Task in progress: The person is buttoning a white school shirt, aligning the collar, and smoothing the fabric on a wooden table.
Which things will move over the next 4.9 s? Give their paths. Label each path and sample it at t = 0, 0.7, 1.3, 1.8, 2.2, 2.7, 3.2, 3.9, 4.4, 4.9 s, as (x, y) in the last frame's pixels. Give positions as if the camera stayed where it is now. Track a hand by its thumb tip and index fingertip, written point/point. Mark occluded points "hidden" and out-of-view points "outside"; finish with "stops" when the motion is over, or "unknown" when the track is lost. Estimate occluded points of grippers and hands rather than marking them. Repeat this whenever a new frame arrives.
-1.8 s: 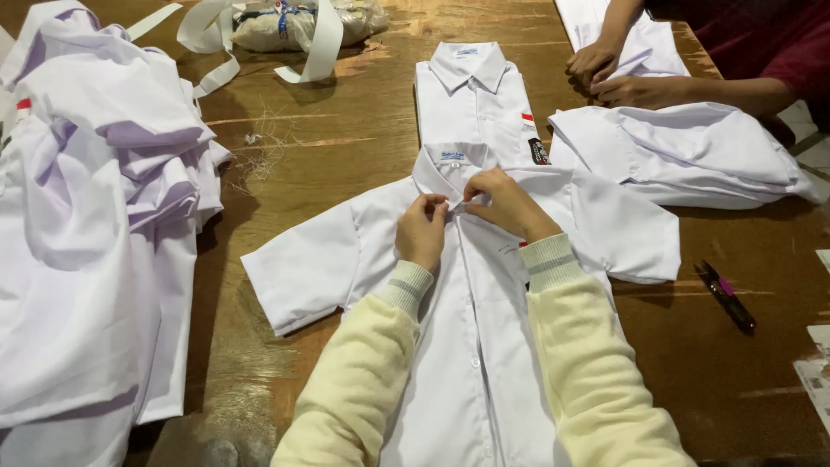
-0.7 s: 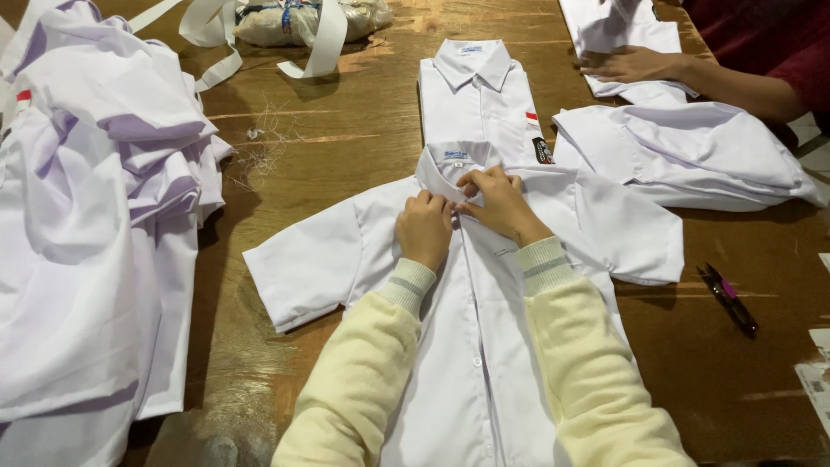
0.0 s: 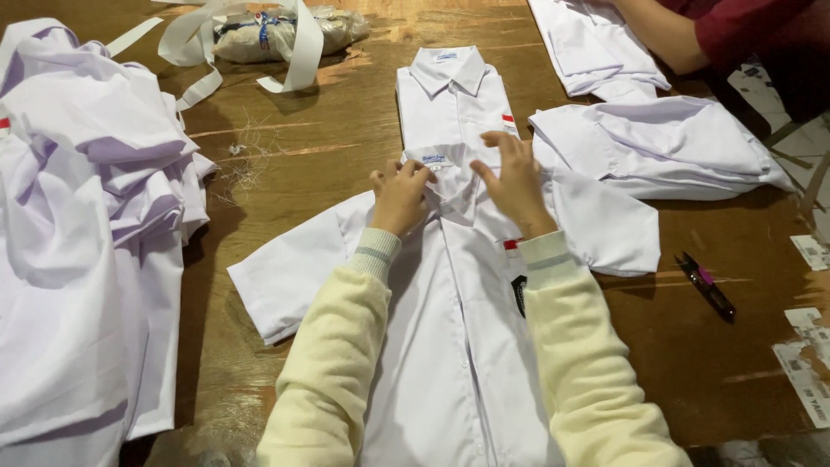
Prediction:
left hand: (422, 195)/(431, 185) (471, 191)/(453, 194) (466, 192)/(453, 202) (466, 195)/(450, 204) (463, 201)/(448, 204) (461, 192)/(454, 198) (456, 192)/(447, 196) (403, 167)/(397, 172) (421, 179)/(426, 172) (428, 188)/(420, 187)
right hand: (473, 162)/(483, 140) (604, 195)/(606, 187) (472, 171)/(465, 161) (467, 160)/(474, 156) (467, 158)/(473, 159) (465, 174)/(469, 171) (456, 176)/(459, 167) (465, 158)/(480, 156) (460, 162)/(471, 150) (431, 225)/(432, 223)

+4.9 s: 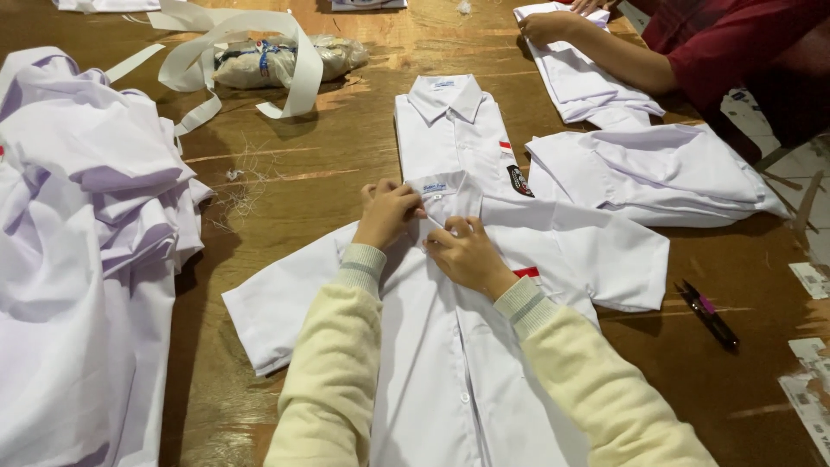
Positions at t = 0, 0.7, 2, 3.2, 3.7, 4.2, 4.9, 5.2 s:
left hand: (427, 213)/(418, 212) (433, 223)/(424, 213) (446, 236)/(433, 220) (466, 226)/(450, 229) (458, 225)/(449, 226) (422, 183)/(417, 178) (411, 185)/(402, 196) (403, 185)/(404, 179)
right hand: (430, 251)/(431, 249) (453, 224)/(447, 227) (447, 229)/(449, 222) (482, 196)/(486, 184) (461, 186)/(462, 173) (462, 171)/(474, 173) (460, 171)/(473, 188) (465, 167)/(477, 173)

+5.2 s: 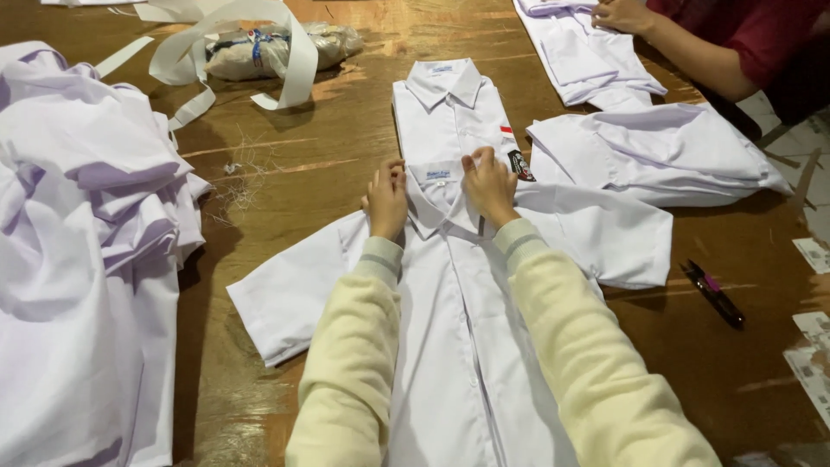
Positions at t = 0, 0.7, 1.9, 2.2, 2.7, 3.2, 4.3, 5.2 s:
left hand: (401, 172)/(401, 166) (415, 186)/(409, 182) (404, 182)/(405, 177) (411, 186)/(408, 182) (409, 186)/(405, 182) (411, 190)/(411, 189) (401, 176)/(408, 170) (408, 174)/(399, 165)
right hand: (463, 152)/(475, 157) (429, 217)/(434, 217) (430, 219)/(436, 211) (431, 219)/(436, 211) (430, 218)/(436, 210) (427, 214)/(431, 198) (424, 214)/(428, 194) (423, 214)/(428, 190)

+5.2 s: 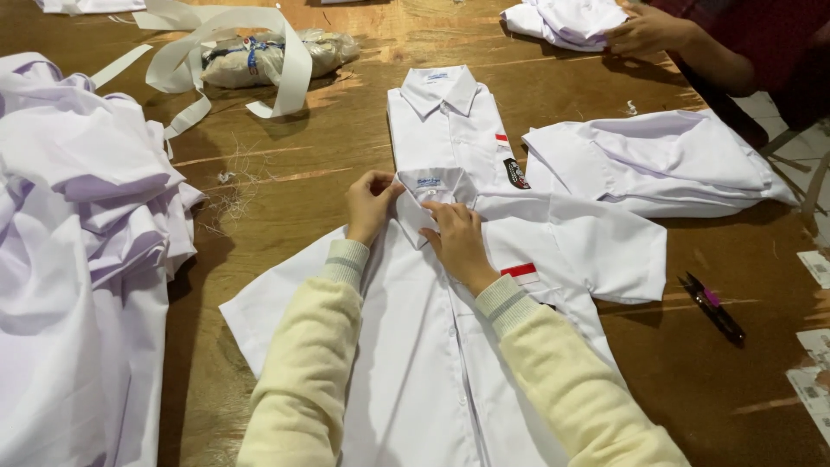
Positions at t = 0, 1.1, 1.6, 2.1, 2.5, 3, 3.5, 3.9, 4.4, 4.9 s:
left hand: (404, 186)/(395, 176) (422, 236)/(426, 225) (438, 244)/(431, 217) (447, 220)/(435, 228) (445, 222)/(435, 224) (439, 226)/(417, 200) (441, 226)/(417, 201) (412, 214)/(419, 215) (444, 225)/(427, 202) (445, 226)/(419, 202)
right hand: (418, 227)/(423, 203) (440, 214)/(443, 200) (439, 207)/(449, 179) (457, 179)/(463, 172) (464, 172)/(473, 180) (435, 207)/(453, 175) (433, 185)/(452, 162) (449, 207)/(447, 195) (445, 197)/(446, 180) (447, 186)/(453, 160)

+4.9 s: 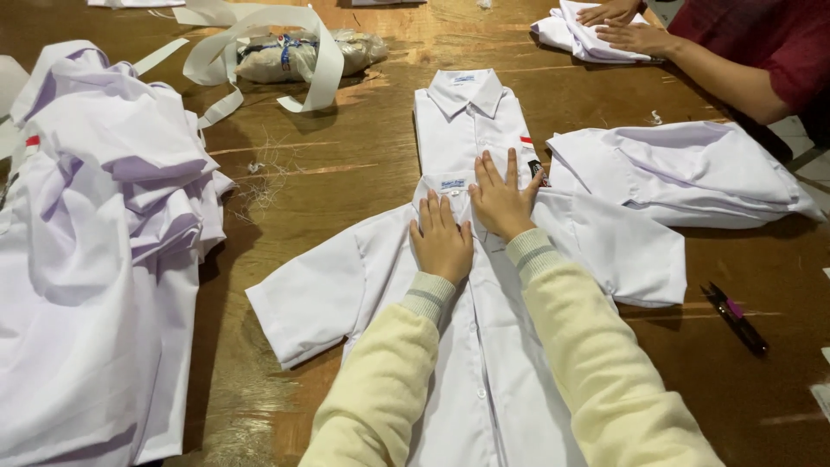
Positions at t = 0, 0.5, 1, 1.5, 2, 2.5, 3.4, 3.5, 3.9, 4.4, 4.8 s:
white short-sleeved school shirt: (479, 348) (480, 351) (478, 353) (477, 353) (474, 349) (474, 346) (473, 340) (473, 342) (476, 343) (479, 351) (479, 365)
left hand: (468, 223)/(444, 198) (471, 218)/(448, 203) (383, 222)/(359, 217) (371, 219)/(347, 215) (394, 212)/(375, 207) (414, 206)/(401, 203) (408, 198)/(401, 203) (407, 197)/(400, 202) (401, 195)/(391, 195) (307, 252)/(288, 250) (269, 318)/(253, 350)
right hand: (471, 184)/(479, 159) (471, 186)/(477, 161) (472, 188)/(476, 160) (471, 189)/(475, 160) (471, 189)/(475, 161) (471, 189)/(476, 160) (500, 184)/(508, 190) (499, 185)/(508, 190) (503, 189)/(503, 175) (493, 304)/(492, 274) outside/(465, 448)

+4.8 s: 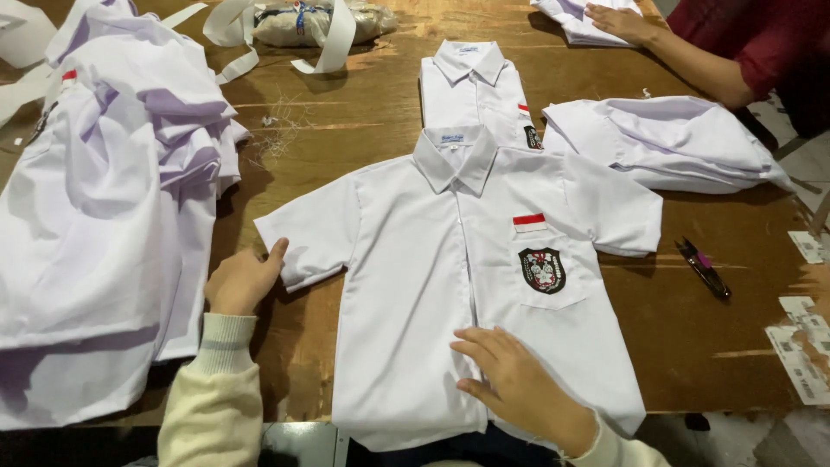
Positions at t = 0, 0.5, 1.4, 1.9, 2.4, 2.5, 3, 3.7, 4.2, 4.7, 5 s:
left hand: (283, 238)/(267, 272) (284, 230)/(260, 214) (357, 173)/(352, 167) (371, 186)/(365, 161) (382, 176)/(353, 162) (375, 164)/(357, 160) (360, 149)/(353, 155) (473, 241)/(471, 222) (539, 388)/(555, 341) (542, 332)/(543, 305) (522, 327)/(532, 284)
right hand: (457, 384)/(454, 346) (445, 396)/(437, 344) (426, 402)/(423, 344) (425, 391)/(422, 340) (424, 388)/(422, 336) (424, 388)/(422, 336) (425, 389)/(423, 336) (514, 332)/(521, 275) (640, 229)/(646, 228) (630, 195)/(671, 174) (545, 202)/(562, 180)

